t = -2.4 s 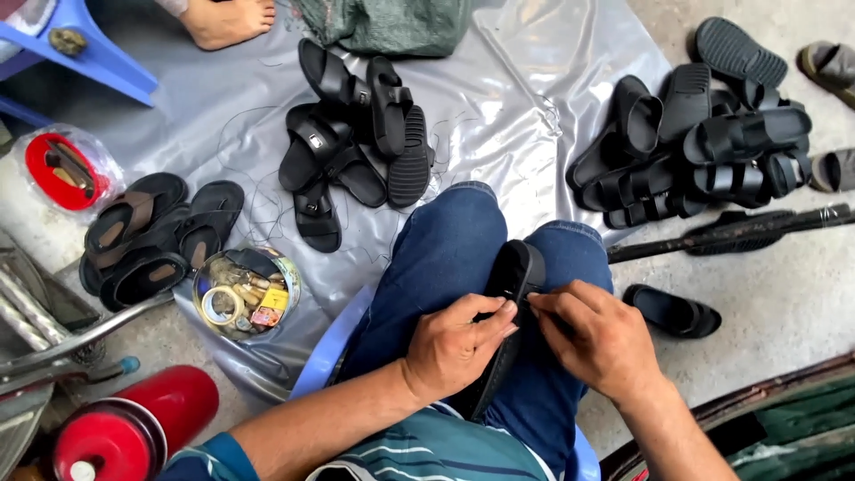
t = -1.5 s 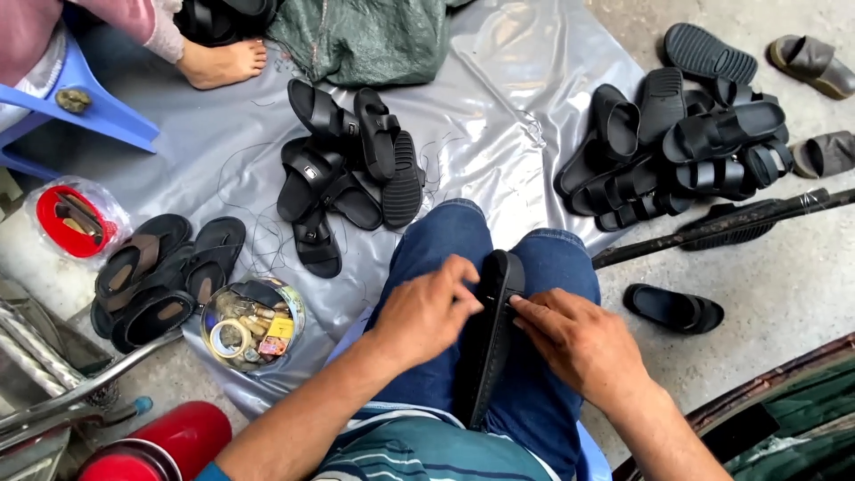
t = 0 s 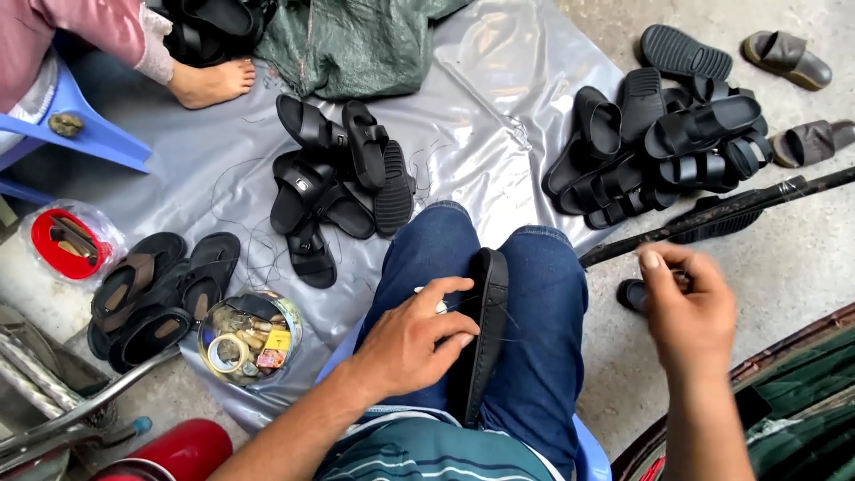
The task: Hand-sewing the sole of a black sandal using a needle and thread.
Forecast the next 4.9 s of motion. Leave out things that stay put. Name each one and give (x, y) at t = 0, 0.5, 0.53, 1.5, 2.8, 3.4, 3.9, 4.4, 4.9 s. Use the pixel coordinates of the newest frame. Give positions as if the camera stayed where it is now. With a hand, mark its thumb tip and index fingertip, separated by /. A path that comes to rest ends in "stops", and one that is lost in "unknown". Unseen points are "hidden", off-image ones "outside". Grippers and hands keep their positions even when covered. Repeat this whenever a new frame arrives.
sewing needle (hooked awl): (664, 271) (529, 292) (528, 291) (501, 300) (507, 303) (508, 301) (505, 303) (547, 291) (541, 297)
thin black sewing thread: (524, 325) (501, 296) (499, 295) (481, 290) (495, 313) (476, 311) (497, 300) (534, 288) (516, 294)
left hand: (461, 341)/(470, 331) (454, 358)/(471, 364) (447, 352)/(468, 355) (455, 307)/(456, 280) (485, 338)/(490, 315) (442, 322)/(449, 321) (467, 320)/(487, 285) (508, 325)/(514, 286) (502, 302)/(503, 299)
right hand: (644, 267)/(638, 257) (520, 302)/(516, 290) (522, 303)/(514, 289) (545, 327)/(508, 299) (541, 328)/(511, 306) (532, 320)/(516, 300) (521, 324)/(508, 300) (594, 333)/(550, 292) (536, 322)/(527, 288)

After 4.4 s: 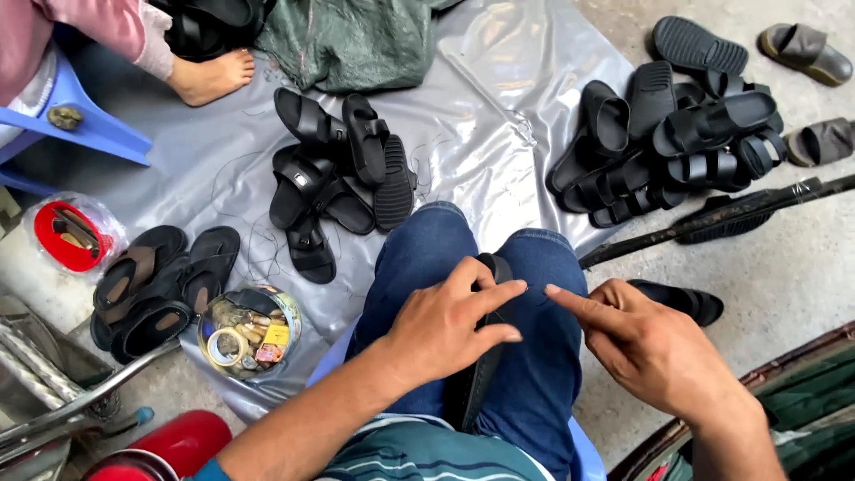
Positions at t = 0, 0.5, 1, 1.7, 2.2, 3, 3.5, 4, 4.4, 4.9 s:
black sandal: (474, 351) (483, 344) (483, 348) (481, 346) (481, 346) (481, 346) (463, 345) (460, 342) (470, 342) (473, 340)
sewing needle (hooked awl): (548, 293) (542, 299) (518, 315) (519, 301) (520, 290) (538, 289) (497, 294) stops
thin black sewing thread: (534, 290) (516, 296) (495, 311) (519, 306) (497, 304) (451, 286) (484, 304) (487, 306) (488, 307) (467, 306)
left hand: (507, 327)/(514, 287) (500, 304)/(502, 300) (474, 333)/(478, 328) (449, 326)/(459, 305) (454, 420)/(476, 413) (353, 265)/(349, 252) (476, 332)/(468, 303) (477, 328)/(480, 308) (479, 332)/(482, 312) (441, 320)/(447, 315)
right hand: (596, 337)/(550, 294) (535, 325)/(527, 289) (516, 331)/(523, 329) (583, 313)/(589, 276) (514, 289)/(511, 279) (570, 316)/(542, 289) (546, 317)/(502, 297) (539, 316)/(506, 290) (533, 319)/(502, 297) (520, 312)/(507, 293)

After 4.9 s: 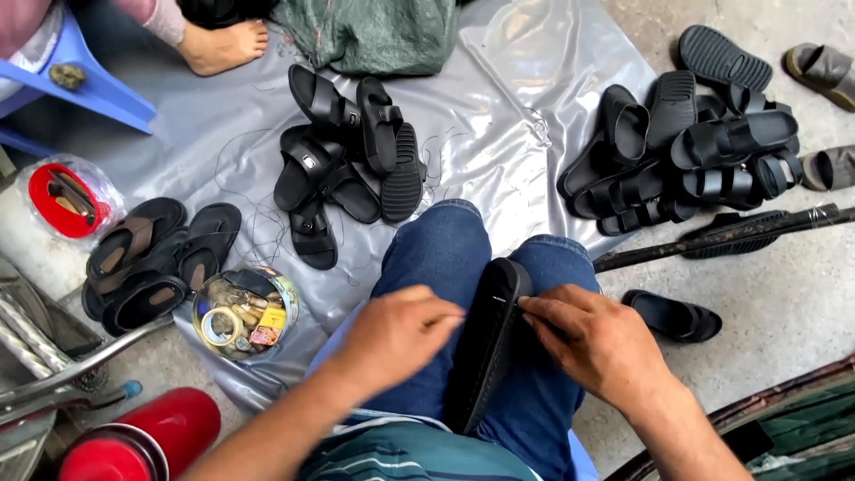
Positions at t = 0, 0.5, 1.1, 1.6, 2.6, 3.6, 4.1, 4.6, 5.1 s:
sewing needle (hooked awl): (514, 302) (510, 299) (557, 295) (542, 295) (547, 299) (566, 289) (572, 294) (570, 291) (545, 283)
thin black sewing thread: (481, 309) (484, 293) (535, 292) (522, 290) (516, 297) (527, 297) (521, 283) (551, 293) (491, 290)
left hand: (453, 321)/(459, 316) (467, 299)/(468, 268) (498, 320)/(511, 289) (507, 297)/(515, 289) (468, 310)/(485, 276) (513, 350)/(522, 310) (510, 277)/(508, 270) (537, 308)/(554, 278) (457, 303)/(468, 286)
right hand: (536, 319)/(524, 299) (530, 324)/(518, 301) (604, 344)/(559, 301) (539, 312)/(528, 292) (535, 305)/(533, 296) (537, 289)/(539, 286) (539, 288)/(542, 286) (541, 290)/(543, 287) (520, 271)/(525, 273)

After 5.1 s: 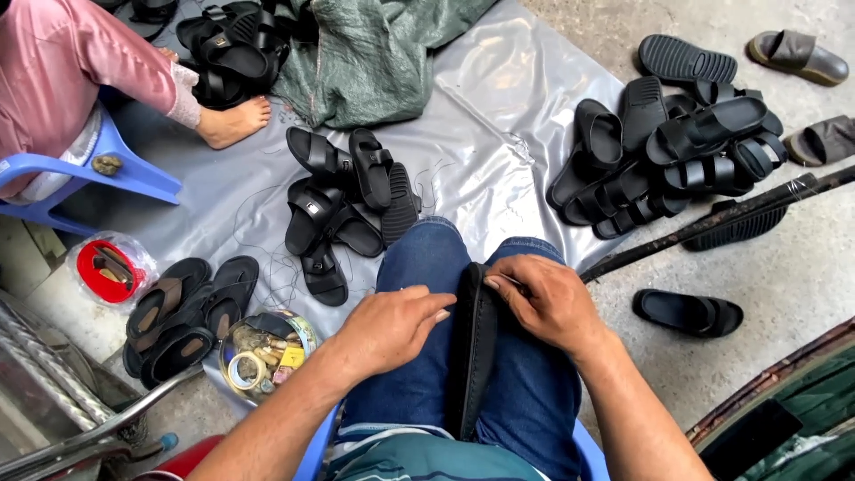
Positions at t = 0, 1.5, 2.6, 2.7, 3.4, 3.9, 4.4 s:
sewing needle (hooked awl): (514, 283) (504, 308) (494, 307) (493, 308) (492, 309) (492, 303) (491, 301)
thin black sewing thread: (469, 297) (450, 289) (483, 316) (483, 315) (469, 309) (480, 316) (474, 303)
left hand: (440, 313)/(452, 298) (377, 267)/(385, 253) (476, 328)/(485, 285) (474, 331)/(485, 286) (471, 330)/(480, 283) (466, 349)/(471, 349) (461, 313)/(461, 291)
right hand: (491, 275)/(495, 276) (544, 335)/(511, 302) (527, 335)/(498, 309) (529, 335)/(497, 312) (511, 327)/(499, 308) (511, 324)/(495, 304) (506, 318)/(495, 300)

